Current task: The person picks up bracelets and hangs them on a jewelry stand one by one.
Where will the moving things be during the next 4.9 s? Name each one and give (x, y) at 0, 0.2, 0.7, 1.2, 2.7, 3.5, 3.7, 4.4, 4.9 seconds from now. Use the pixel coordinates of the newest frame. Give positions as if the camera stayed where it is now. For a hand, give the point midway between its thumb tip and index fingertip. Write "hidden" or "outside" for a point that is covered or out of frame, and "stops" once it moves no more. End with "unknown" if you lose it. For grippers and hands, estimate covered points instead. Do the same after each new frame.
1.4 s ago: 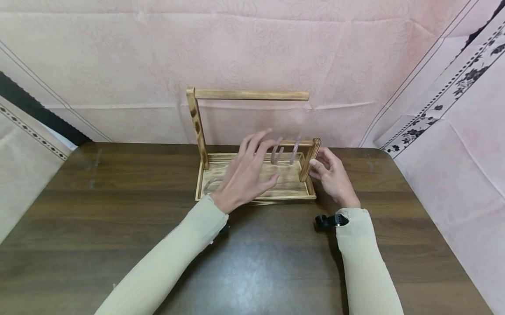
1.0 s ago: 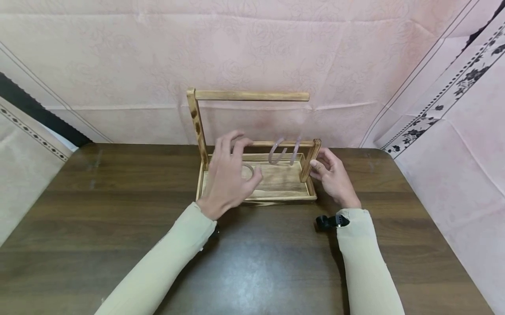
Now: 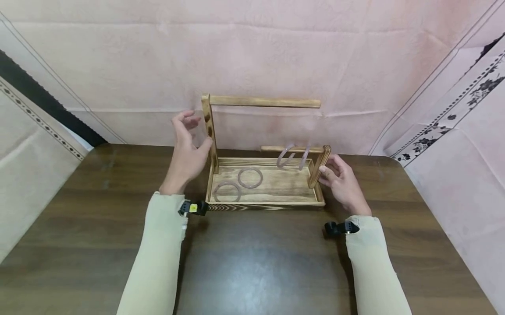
left hand: (202, 127) (213, 138) (216, 143) (216, 142) (213, 147) stops
right hand: (317, 163) (317, 163) (318, 165) (300, 183) (242, 181) (243, 185) (242, 186) (245, 190) (247, 189)

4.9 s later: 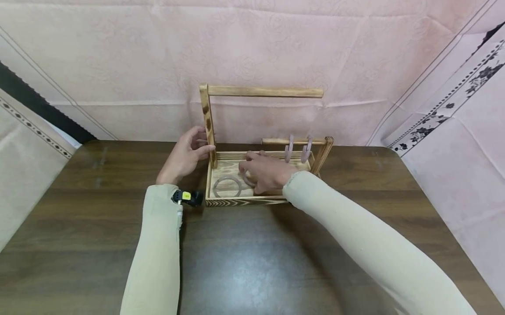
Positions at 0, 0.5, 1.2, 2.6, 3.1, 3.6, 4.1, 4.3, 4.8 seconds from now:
right hand: (248, 184) (247, 184) (250, 182) (250, 186) (250, 186) (249, 184) (249, 181) (248, 179) (249, 171)

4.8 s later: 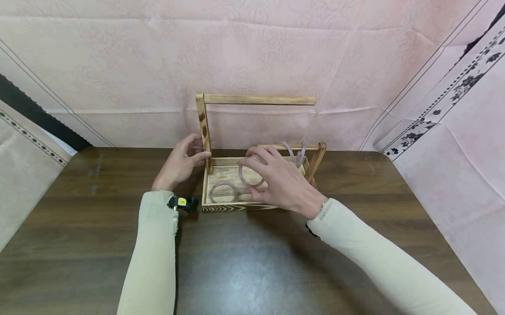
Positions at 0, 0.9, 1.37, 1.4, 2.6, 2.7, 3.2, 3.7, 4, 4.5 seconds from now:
pale pink translucent bangle: (252, 173) (256, 162) (268, 153) (269, 153) (284, 138) (285, 137) (290, 131) (294, 128) (297, 125) (299, 120)
right hand: (244, 176) (247, 163) (259, 152) (259, 152) (274, 136) (275, 135) (280, 131) (284, 127) (288, 123) (292, 120)

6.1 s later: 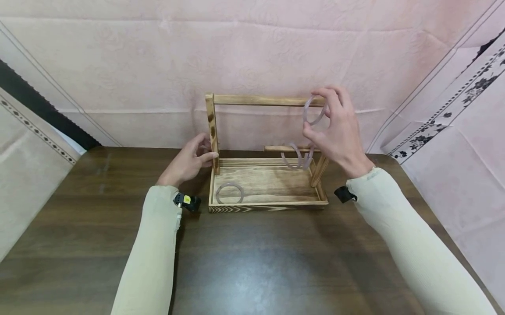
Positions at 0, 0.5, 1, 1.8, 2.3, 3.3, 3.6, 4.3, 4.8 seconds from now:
pale pink translucent bangle: (315, 109) (311, 105) (306, 108) (302, 108) (297, 110) (287, 110) (285, 109) (281, 110) (278, 110)
right hand: (308, 107) (305, 103) (300, 106) (296, 108) (291, 109) (281, 109) (278, 109) (274, 110) (271, 110)

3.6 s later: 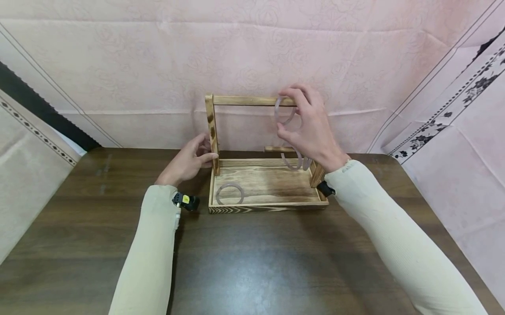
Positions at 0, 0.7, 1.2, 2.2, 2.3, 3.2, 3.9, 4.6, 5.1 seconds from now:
pale pink translucent bangle: (285, 109) (281, 110) (278, 110) (268, 111) (268, 111) (260, 112) stops
right hand: (278, 109) (274, 111) (271, 110) (260, 111) (260, 111) (252, 113) stops

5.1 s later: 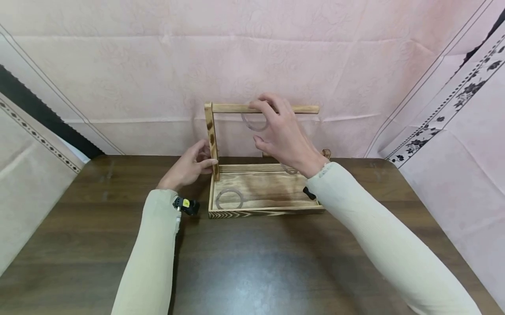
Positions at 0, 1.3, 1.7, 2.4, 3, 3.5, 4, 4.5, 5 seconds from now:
right hand: (250, 122) (244, 152) (235, 169) (225, 185) (221, 191) (222, 199) stops

